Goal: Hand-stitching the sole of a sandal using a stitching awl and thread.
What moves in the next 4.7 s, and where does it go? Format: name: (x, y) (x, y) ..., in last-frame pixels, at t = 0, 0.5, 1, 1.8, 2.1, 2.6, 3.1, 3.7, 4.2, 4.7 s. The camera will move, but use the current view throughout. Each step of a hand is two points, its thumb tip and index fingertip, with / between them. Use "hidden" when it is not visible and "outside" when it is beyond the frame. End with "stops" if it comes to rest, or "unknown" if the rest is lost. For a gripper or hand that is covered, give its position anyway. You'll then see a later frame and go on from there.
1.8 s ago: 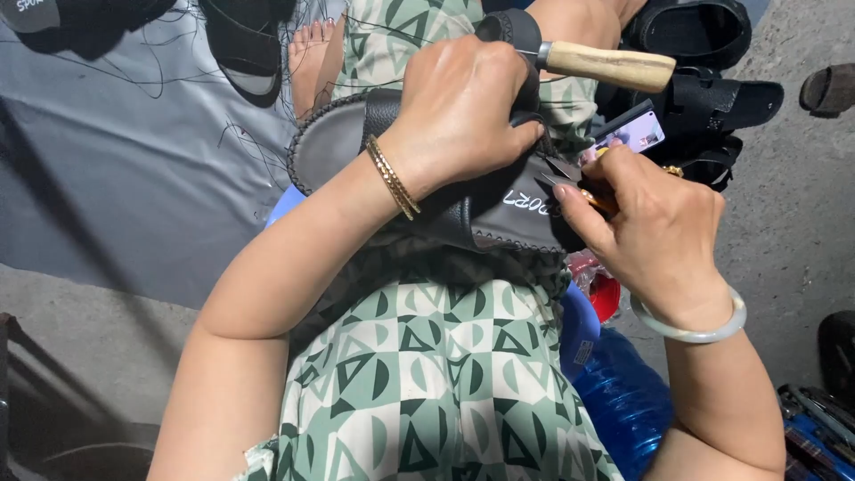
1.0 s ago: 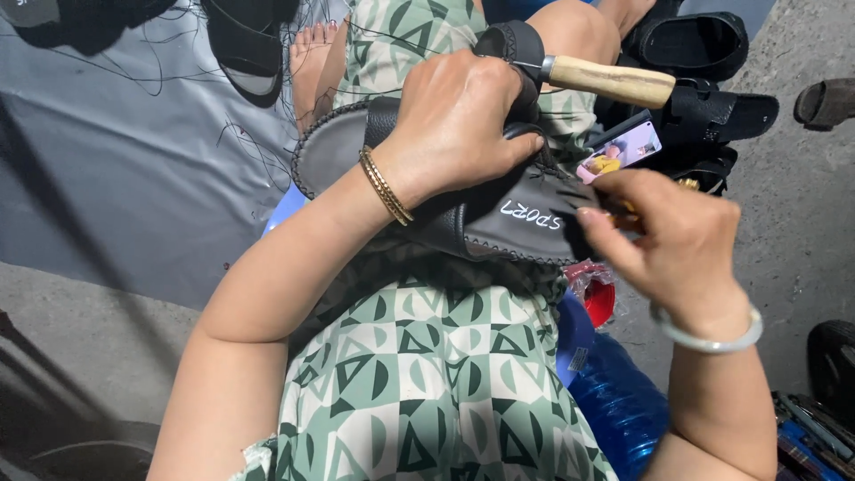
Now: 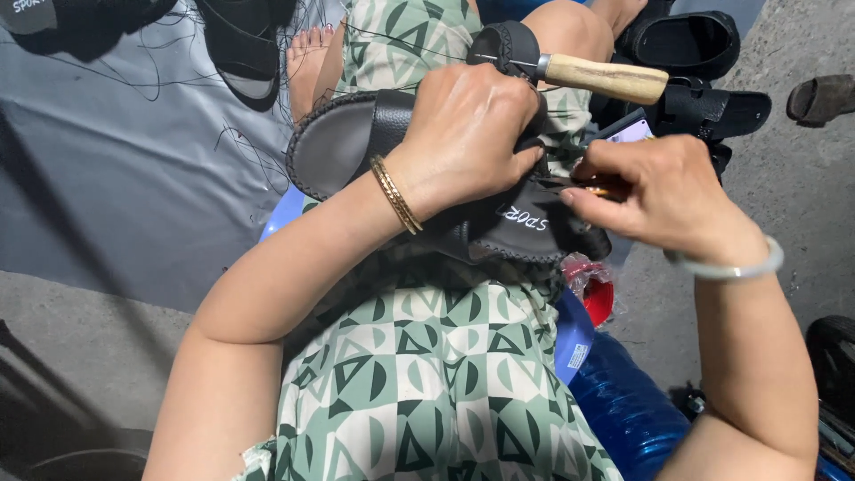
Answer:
black leather slide sandal: (434, 180) (423, 179) (424, 178) (422, 179) (416, 175) (418, 165) (434, 166) stops
orange thread snips: (590, 188) (581, 195) (560, 223) (560, 221) (591, 270) (559, 247) (547, 235) (548, 231) stops
left hand: (538, 150)/(500, 138) (530, 170)/(482, 146) (528, 169)/(477, 146) (513, 180)/(469, 157) (509, 190)/(471, 169) (522, 237)/(505, 226) (494, 222)/(487, 240) (494, 213)/(486, 232) stops
right hand: (569, 191)/(595, 190) (561, 202)/(566, 198) (537, 215)/(600, 240) (532, 241)/(541, 210) (559, 285)/(585, 253) (553, 249)/(566, 239) (543, 239)/(558, 235) (544, 238)/(561, 230) (540, 234)/(556, 229) (540, 233)/(554, 229)

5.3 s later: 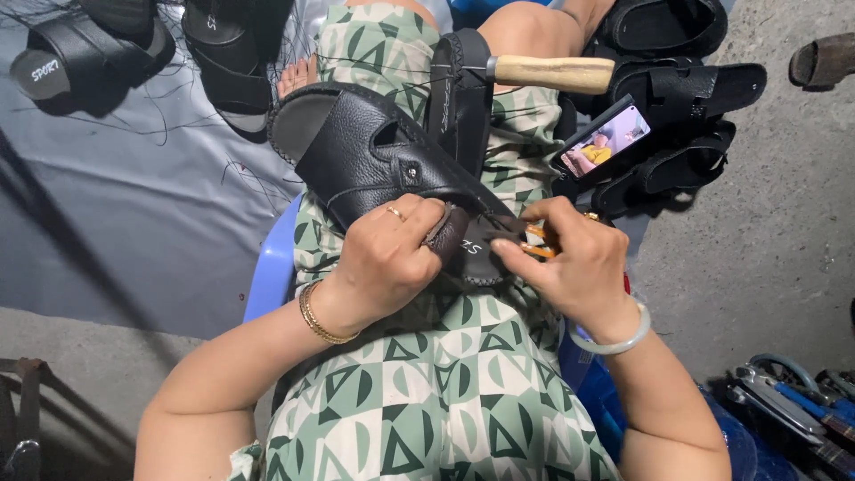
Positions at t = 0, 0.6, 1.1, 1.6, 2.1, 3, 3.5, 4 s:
black leather slide sandal: (394, 178) (394, 179) (392, 178) (388, 178) (382, 177) (380, 183) (380, 202) (376, 208)
orange thread snips: (530, 237) (545, 207) (540, 208) (538, 205) (531, 211) (530, 242) (521, 266) (506, 265)
left hand: (426, 219)/(430, 236) (467, 196)/(423, 180) (466, 195)/(433, 176) (467, 193)/(423, 180) (447, 160)/(438, 184) (446, 236)/(443, 233) (432, 263)/(434, 257) (432, 263)/(430, 261)
right hand: (498, 243)/(530, 219) (517, 214)/(530, 228) (515, 216)/(526, 229) (514, 212)/(527, 231) (508, 215)/(524, 233) (494, 258)/(515, 212) (503, 271)/(508, 244) (485, 272)/(488, 245)

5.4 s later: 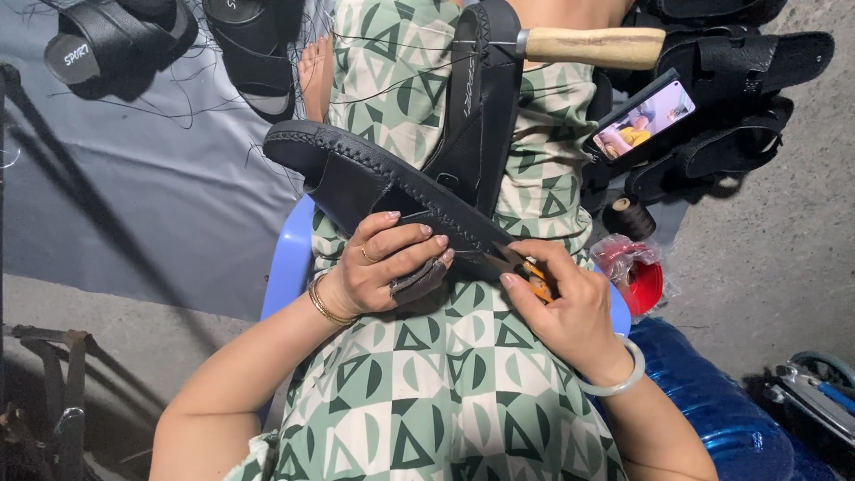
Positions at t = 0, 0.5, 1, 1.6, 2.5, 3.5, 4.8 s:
orange thread snips: (528, 273) (526, 266) (538, 250) (526, 245) (550, 238) (525, 252) (518, 259)
left hand: (449, 254)/(446, 250) (447, 257)/(446, 256) (447, 256)/(443, 257) (448, 255)/(444, 253) (448, 255)/(444, 250) (454, 255)/(449, 252) (477, 224)/(462, 237)
right hand: (506, 275)/(513, 248) (506, 271)/(507, 244) (522, 256)/(527, 224) (509, 252)/(520, 230) (575, 216)/(550, 210) (512, 258)/(526, 244) (496, 257)/(520, 255)

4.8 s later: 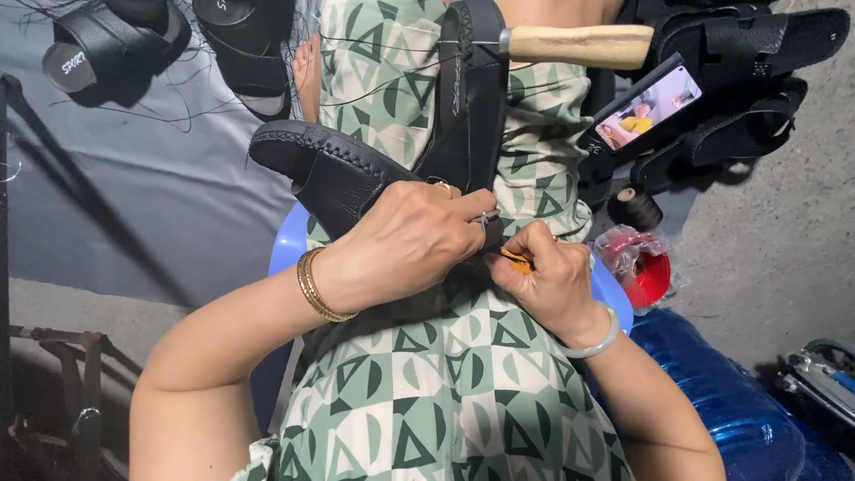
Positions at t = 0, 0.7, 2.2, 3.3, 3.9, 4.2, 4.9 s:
orange thread snips: (513, 259) (531, 252) (523, 249) (510, 242) (506, 238) (512, 250) (530, 263)
left hand: (466, 227)/(451, 241) (276, 216)/(246, 172) (458, 218)/(447, 218) (463, 217)/(454, 217) (462, 217)/(452, 219) (456, 231)/(443, 229) (476, 236)/(449, 231)
right hand: (490, 257)/(515, 254) (499, 251)/(506, 222) (507, 250)/(524, 234) (497, 240)/(506, 235) (494, 240)/(505, 235) (496, 252)/(507, 235) (521, 263)/(525, 248)

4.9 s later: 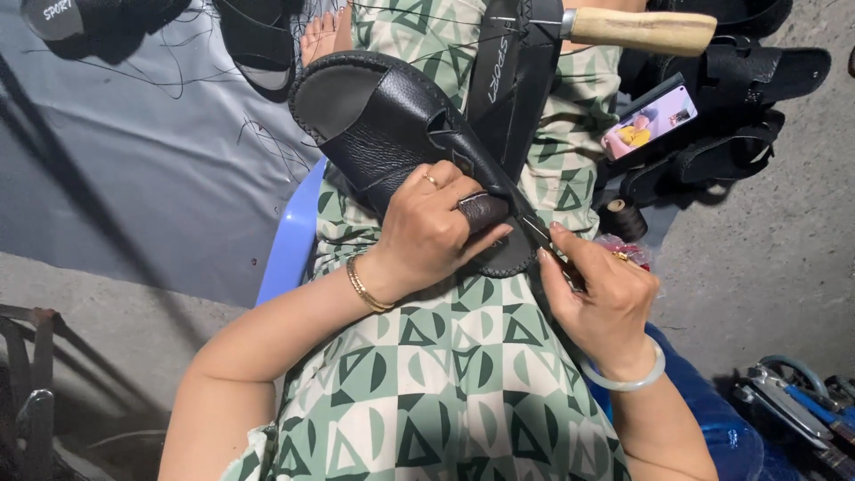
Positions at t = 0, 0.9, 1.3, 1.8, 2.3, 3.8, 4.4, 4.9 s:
orange thread snips: (556, 253) (540, 236) (564, 274) (572, 243) (541, 250) (583, 243) (547, 249) (547, 241)
left hand: (512, 219)/(482, 213) (486, 205)/(484, 217) (488, 242)/(479, 227) (507, 219)/(496, 221) (490, 208)/(491, 212) (525, 212)/(506, 210) (489, 214)/(490, 218) (524, 175)/(516, 184)
right hand: (545, 253)/(552, 237) (530, 238)/(534, 226) (538, 282)/(535, 256) (551, 246)/(560, 218) (531, 249)/(541, 237) (557, 243)/(591, 211) (536, 248)/(545, 240) (537, 236)/(548, 229)

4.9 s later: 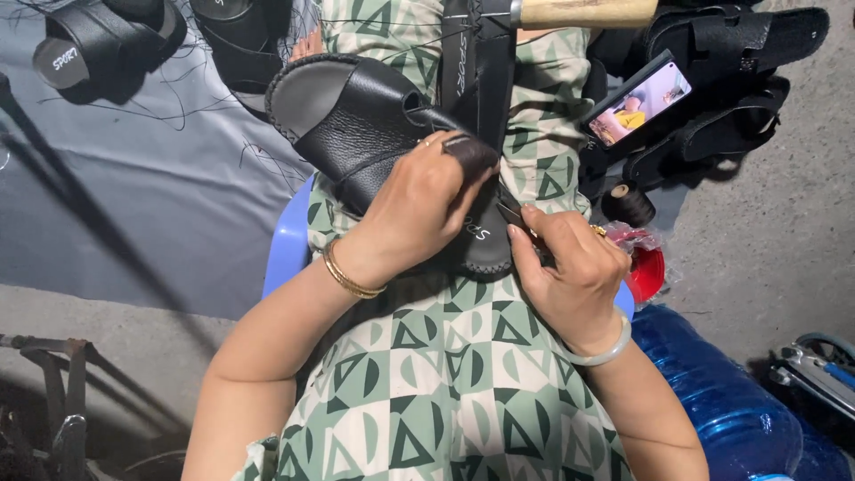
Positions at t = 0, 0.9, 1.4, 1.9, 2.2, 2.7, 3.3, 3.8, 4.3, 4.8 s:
black leather slide sandal: (390, 158) (391, 157) (386, 172) (359, 228) (365, 227) (361, 213) (388, 193) (399, 187) (387, 177) (344, 192)
orange thread snips: (525, 228) (568, 273) (525, 241) (485, 262) (488, 241) (479, 257) (511, 222) (507, 220) (495, 217) (503, 249)
left hand: (487, 165)/(481, 174) (481, 172)/(467, 192) (351, 181)/(357, 135) (308, 256)/(302, 211) (310, 257)/(315, 211) (312, 229)/(326, 193) (324, 142)/(318, 75) (283, 173)/(274, 100) (371, 245)/(421, 205) (420, 294)/(421, 230)
right hand: (515, 225)/(524, 217) (534, 295)/(531, 257) (500, 256)/(505, 221) (444, 285)/(466, 265) (458, 246)/(474, 249) (431, 289)/(444, 202) (486, 240)/(451, 229) (493, 240)/(459, 227) (477, 238)/(452, 224) (491, 258)/(497, 230)

